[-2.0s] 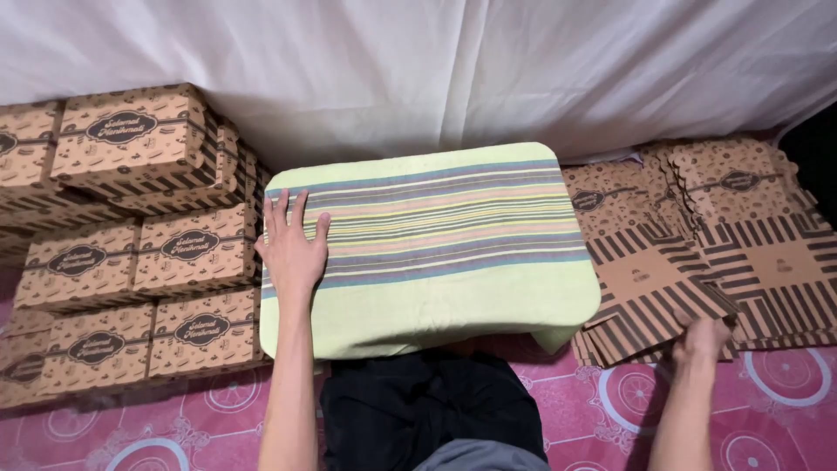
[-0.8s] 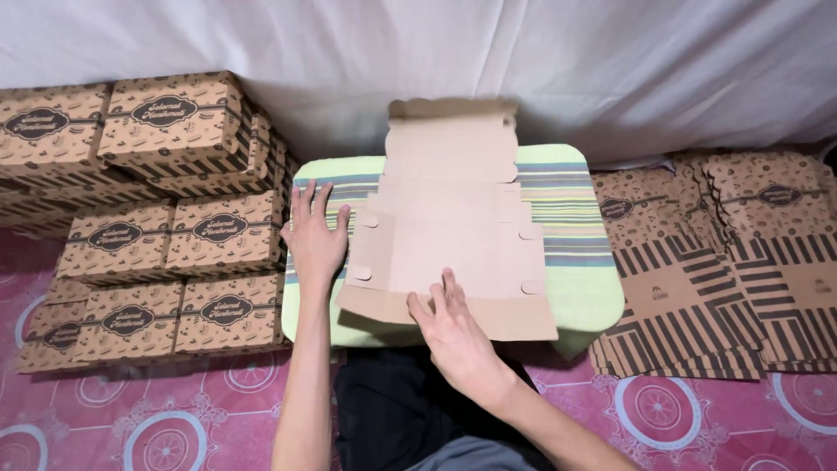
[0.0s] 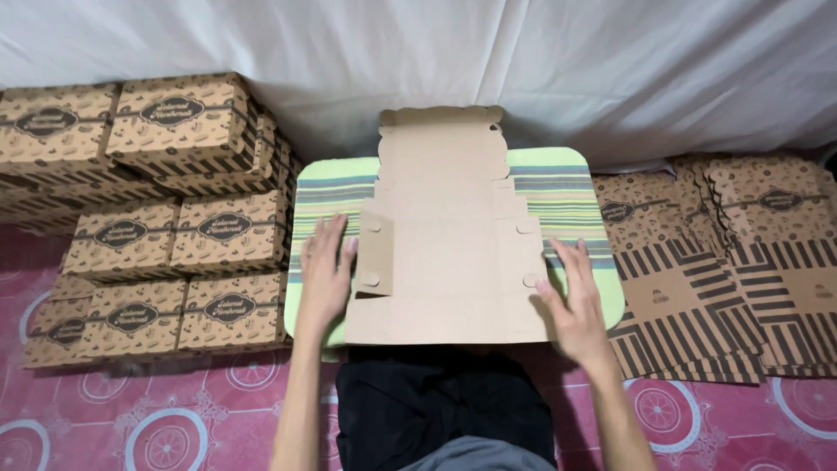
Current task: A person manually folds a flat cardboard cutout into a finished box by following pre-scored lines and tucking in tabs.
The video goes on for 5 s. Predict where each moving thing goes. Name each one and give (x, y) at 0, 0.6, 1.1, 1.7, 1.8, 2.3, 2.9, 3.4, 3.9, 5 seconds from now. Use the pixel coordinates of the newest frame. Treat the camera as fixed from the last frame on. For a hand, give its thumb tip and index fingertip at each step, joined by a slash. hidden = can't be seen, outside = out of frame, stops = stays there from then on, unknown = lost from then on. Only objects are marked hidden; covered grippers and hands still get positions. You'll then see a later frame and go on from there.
left hand: (355, 235)/(347, 213) (413, 264)/(402, 222) (478, 305)/(471, 262) (473, 299)/(468, 260) (474, 299)/(468, 259) (450, 256)/(435, 220) (421, 235)/(418, 215) (436, 240)/(428, 209) (440, 255)/(435, 239) (488, 288)/(472, 231)
right hand: (538, 274)/(547, 238) (522, 271)/(494, 223) (484, 306)/(479, 250) (485, 286)/(483, 244) (480, 272)/(479, 230) (478, 270)/(478, 229) (477, 267)/(482, 229) (480, 269)/(475, 231) (470, 273)/(470, 234) (480, 265)/(479, 233)

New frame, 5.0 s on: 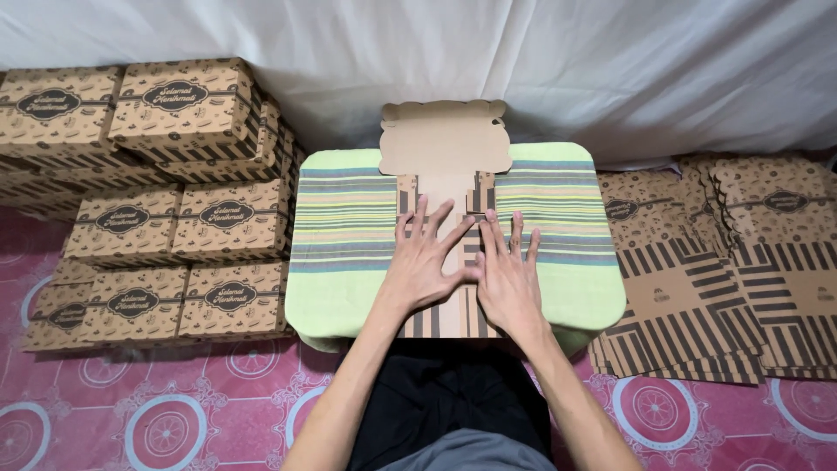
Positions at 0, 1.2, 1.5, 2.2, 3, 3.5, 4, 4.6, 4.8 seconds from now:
printed cardboard box cutout: (447, 222) (446, 221) (447, 220) (444, 220) (447, 231) (448, 245) stops
left hand: (488, 279)/(474, 221) (487, 294)/(469, 224) (488, 293)/(470, 225) (395, 187)/(387, 158) (418, 193)/(413, 167) (407, 196)/(414, 185) (409, 199)/(410, 162) (428, 204)/(426, 184) (413, 171)/(409, 154)
right hand: (481, 256)/(480, 224) (475, 256)/(482, 218) (476, 229)/(480, 198) (470, 218)/(480, 170) (486, 193)/(483, 178) (490, 200)/(492, 181) (490, 207)/(483, 173) stops

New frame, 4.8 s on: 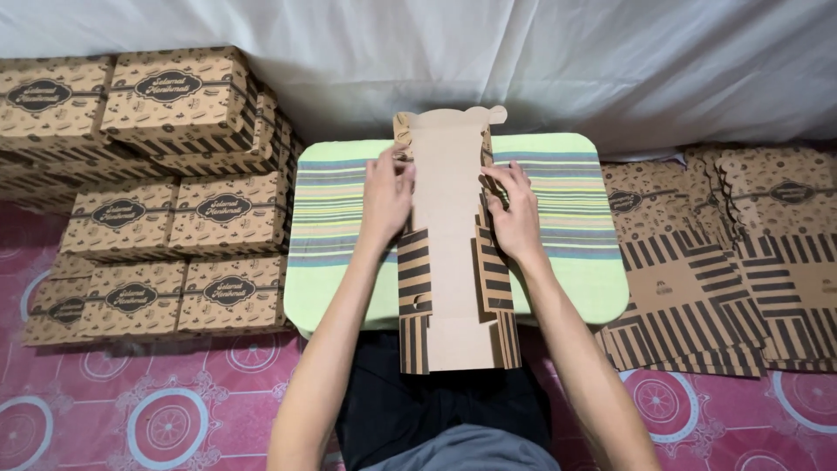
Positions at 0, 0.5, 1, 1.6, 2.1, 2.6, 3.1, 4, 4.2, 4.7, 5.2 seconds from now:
left hand: (412, 164)/(408, 147) (406, 172)/(402, 142) (396, 178)/(413, 151) (404, 159)/(406, 139) (411, 160)/(388, 127) (401, 158)/(390, 134) (402, 159)/(393, 135) (403, 172)/(401, 139) (408, 170)/(404, 142) (425, 168)/(409, 156) (427, 168)/(409, 156)
right hand: (491, 198)/(478, 168) (495, 140)/(492, 119) (496, 160)/(476, 138) (497, 154)/(480, 131) (478, 160)/(464, 145) (471, 151)/(469, 145) (475, 156)/(473, 138) (471, 164)/(475, 137) (470, 155)/(463, 133) (483, 161)/(477, 142) (487, 163)/(473, 142)

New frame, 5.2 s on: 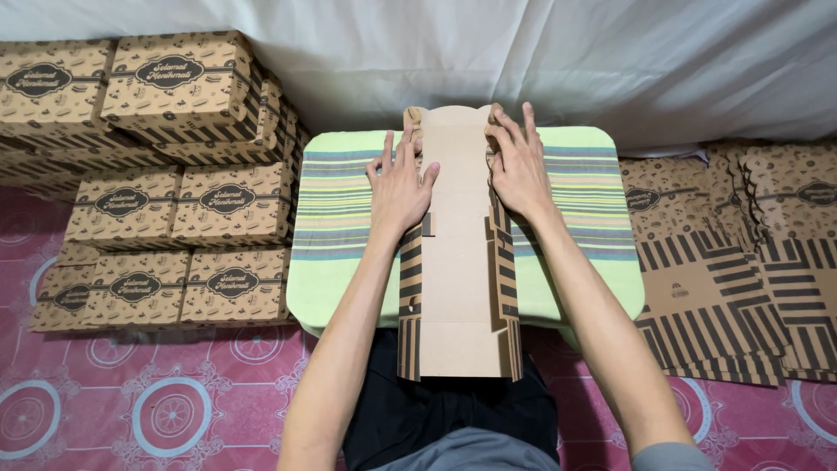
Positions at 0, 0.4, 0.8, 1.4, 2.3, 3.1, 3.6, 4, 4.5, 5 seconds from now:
left hand: (437, 161)/(420, 149) (438, 160)/(419, 134) (439, 160)/(420, 131) (441, 162)/(419, 127) (415, 166)/(409, 121) (395, 198)/(392, 166) (382, 353)/(395, 296) (396, 367)/(399, 336) (395, 356)/(400, 318) (398, 332)/(413, 300)
right hand: (500, 157)/(487, 136) (497, 158)/(486, 136) (493, 160)/(486, 136) (492, 161)/(485, 132) (501, 171)/(499, 114) (507, 156)/(502, 129) (519, 286)/(509, 242) (516, 359)/(540, 287) (524, 353)/(531, 305) (537, 330)/(511, 303)

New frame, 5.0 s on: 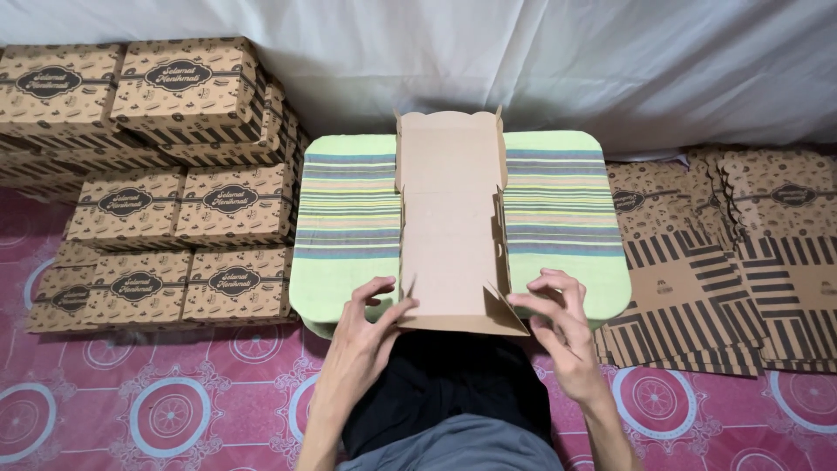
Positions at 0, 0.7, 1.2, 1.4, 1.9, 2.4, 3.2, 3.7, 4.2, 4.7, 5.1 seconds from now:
left hand: (400, 329)/(415, 298) (420, 311)/(410, 276) (401, 302)/(406, 273) (395, 298)/(406, 275) (391, 295)/(372, 258) (394, 295)/(374, 261) (397, 293)/(375, 263) (394, 289)/(375, 262) (395, 290)/(382, 266) (399, 296)/(396, 295) (403, 290)/(405, 300)
right hand: (535, 327)/(510, 301) (526, 291)/(521, 268) (452, 337)/(444, 310) (417, 335)/(402, 299) (421, 336)/(395, 294) (424, 338)/(394, 297) (427, 339)/(394, 300) (436, 298)/(414, 284) (406, 289)/(409, 303) (417, 291)/(424, 306) (449, 268)/(442, 273)

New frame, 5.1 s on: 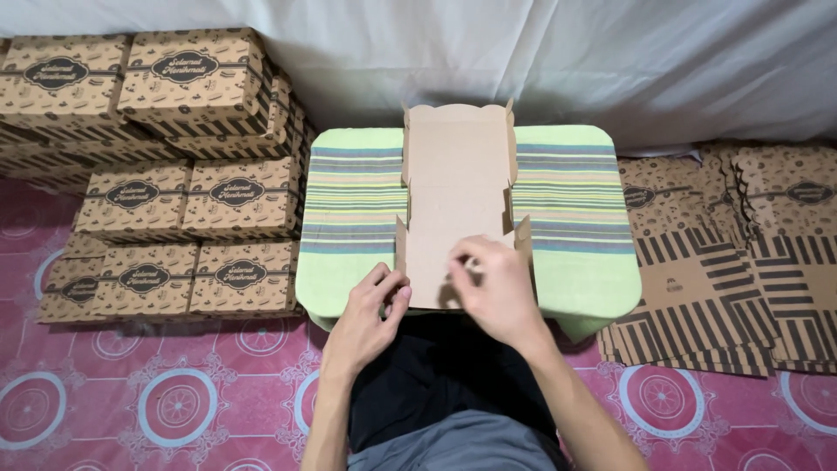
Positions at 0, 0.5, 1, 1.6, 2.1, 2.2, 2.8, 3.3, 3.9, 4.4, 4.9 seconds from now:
left hand: (407, 287)/(409, 297) (444, 303)/(443, 290) (525, 312)/(528, 288) (520, 306)/(519, 282) (520, 306)/(525, 291) (521, 306)/(525, 291) (518, 307)/(522, 294) (507, 286)/(505, 291) (509, 285)/(513, 297) (513, 290)/(510, 300) (504, 291)/(494, 297)
right hand: (454, 265)/(446, 270) (527, 293)/(526, 282) (535, 297)/(529, 279) (543, 289)/(548, 265) (523, 294)/(549, 258) (523, 293)/(549, 259) (531, 292)/(543, 258) (524, 292)/(545, 260) (529, 288)/(550, 261) (519, 287)/(512, 277) (519, 293)/(520, 265)

